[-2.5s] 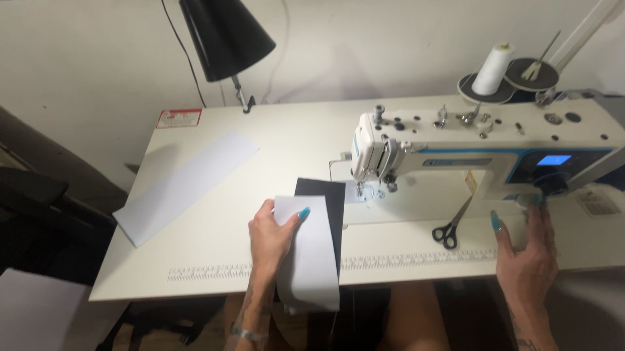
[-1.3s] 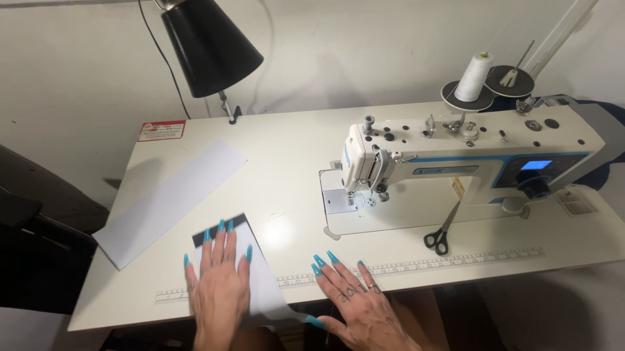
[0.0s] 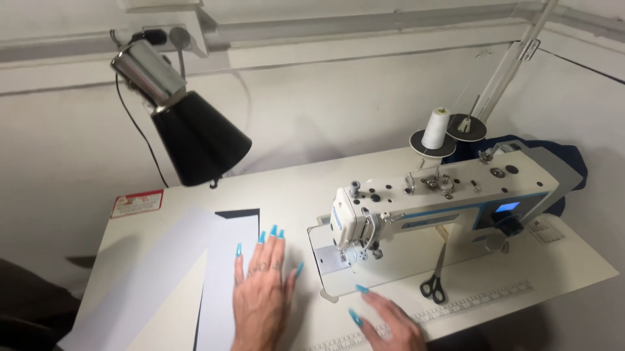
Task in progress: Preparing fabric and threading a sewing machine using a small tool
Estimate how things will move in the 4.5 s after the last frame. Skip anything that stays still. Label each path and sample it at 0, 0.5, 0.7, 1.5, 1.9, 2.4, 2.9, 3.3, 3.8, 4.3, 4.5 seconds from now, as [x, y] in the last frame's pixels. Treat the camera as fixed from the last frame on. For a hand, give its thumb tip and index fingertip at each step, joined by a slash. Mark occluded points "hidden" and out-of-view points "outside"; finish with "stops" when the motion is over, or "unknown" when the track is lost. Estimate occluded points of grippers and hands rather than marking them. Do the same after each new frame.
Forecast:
left hand: [296, 270]/[281, 238] [304, 323]/[296, 302] [304, 318]/[298, 303] [303, 319]/[297, 305] [307, 322]/[299, 308] [304, 299]/[300, 281] [302, 303]/[300, 288] [303, 303]/[301, 288] [305, 303]/[303, 288] [306, 303]/[305, 289] [307, 303]/[308, 291]
right hand: [359, 319]/[362, 293] [332, 270]/[352, 253] [336, 269]/[354, 253] [345, 270]/[358, 261] [330, 257]/[340, 255] [345, 271]/[350, 257] [342, 267]/[349, 254] [341, 275]/[352, 262] [328, 277]/[339, 254] [330, 271]/[338, 264] [329, 267]/[335, 266]

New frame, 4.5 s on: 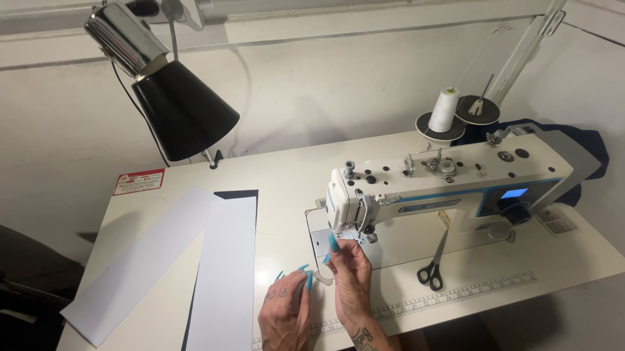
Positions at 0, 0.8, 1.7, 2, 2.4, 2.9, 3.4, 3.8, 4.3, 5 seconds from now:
white sewing thread: [337, 247] [345, 265] [363, 297] hidden hidden hidden [367, 295] [351, 265] [351, 246] [340, 248]
left hand: [306, 285]/[307, 274] [348, 261]/[359, 263] [339, 310]/[340, 342] unknown
right hand: [330, 251]/[335, 250] [351, 299]/[347, 290] [388, 293]/[380, 302] [356, 285]/[335, 285] [347, 306]/[333, 319] [345, 320]/[342, 339] [394, 307]/[396, 329] [372, 284]/[374, 294] [371, 245]/[365, 252] [343, 262]/[345, 277]

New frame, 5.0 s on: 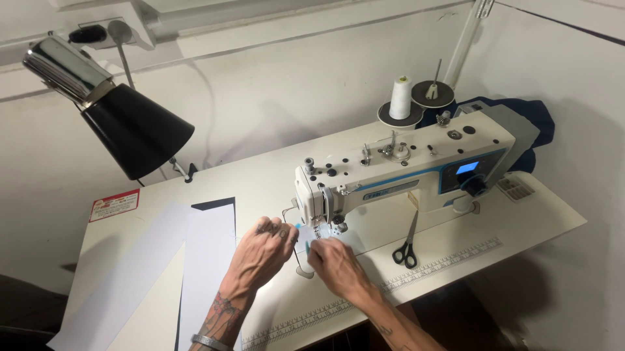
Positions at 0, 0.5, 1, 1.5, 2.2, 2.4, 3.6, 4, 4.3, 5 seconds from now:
black-handled scissors: [408, 244] [408, 244] [408, 244] [428, 242] [444, 248] [451, 245] [472, 268] outside [322, 332] [439, 258]
white sewing thread: [308, 238] [351, 314] [363, 341] [341, 327] [299, 302] [301, 296] hidden hidden [303, 280] hidden
left hand: [286, 235]/[287, 238] [343, 307]/[351, 289] outside [350, 347]/outside [293, 309]/[295, 306] [294, 306]/[298, 300] [271, 283]/[283, 299] [284, 279]/[293, 296] [328, 322]/[292, 311] [278, 295]/[285, 315]
right hand: [313, 250]/[316, 265] [360, 324]/[376, 346] [425, 275]/[422, 266] [424, 263]/[436, 255] [465, 256]/[461, 241] [471, 259]/[473, 248] [488, 291]/[493, 293] [396, 332]/[387, 319] [336, 328]/[315, 332] [452, 276]/[453, 266]

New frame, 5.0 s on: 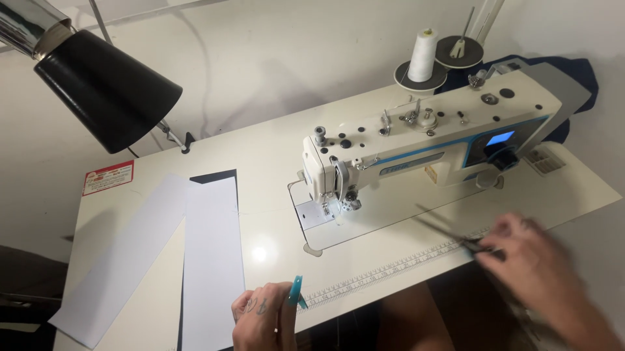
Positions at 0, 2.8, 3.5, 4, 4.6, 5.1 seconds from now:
black-handled scissors: [461, 239] [470, 205] stops
white sewing thread: hidden hidden [310, 215] [313, 215] [318, 203] [325, 203]
left hand: [293, 286]/[300, 306] [322, 230]/[336, 251] [304, 218]/[317, 240] [308, 221]/[318, 240] [312, 213]/[330, 222] [321, 214]/[339, 213]
right hand: [477, 259]/[478, 249] [346, 245]/[347, 272] [341, 273]/[352, 283] [347, 258]/[349, 239] [353, 244]/[352, 237] [370, 242]/[364, 235]

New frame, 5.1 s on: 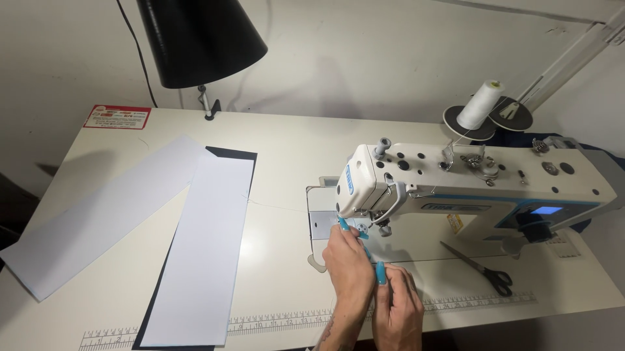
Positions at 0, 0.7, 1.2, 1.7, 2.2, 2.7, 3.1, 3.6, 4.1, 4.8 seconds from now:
left hand: [340, 234]/[359, 239] [339, 232]/[358, 239] [338, 228]/[359, 237] [339, 231]/[359, 234] [342, 229]/[361, 231] [342, 228]/[363, 231] [323, 215]/[369, 230] [315, 216]/[369, 225] [316, 215]/[370, 224] [319, 221]/[367, 221]
right hand: [386, 281]/[379, 270] [384, 278]/[378, 278] [384, 278]/[378, 278] [383, 279]/[376, 273] [386, 278]/[379, 272] [386, 278]/[380, 270] [385, 277]/[382, 272] [358, 241]/[369, 236] [357, 232]/[371, 226] [361, 228]/[371, 224]

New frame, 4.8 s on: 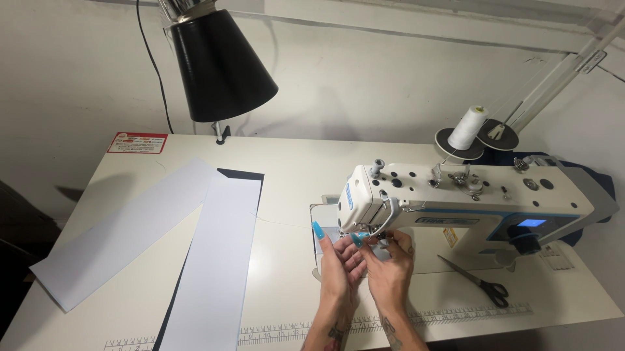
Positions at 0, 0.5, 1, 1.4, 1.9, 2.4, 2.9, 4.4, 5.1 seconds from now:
white sewing thread: [353, 236] [354, 234] [351, 236] [355, 237] [353, 235] [348, 235] [337, 270] [373, 273] [387, 269]
left hand: [320, 234]/[365, 233] [314, 236]/[357, 234] [312, 236]/[362, 235] [312, 237]/[363, 231] [309, 237]/[354, 232] [305, 261]/[318, 254] [325, 264]/[341, 269] [351, 303]/[352, 267] [390, 330]/[393, 295]
right hand: [359, 240]/[368, 237] [361, 242]/[370, 238] [354, 245]/[370, 234] [353, 243]/[365, 232] [357, 242]/[368, 239] [355, 243]/[361, 239] [349, 280]/[353, 277] [396, 294]/[386, 301] [414, 292]/[400, 310]

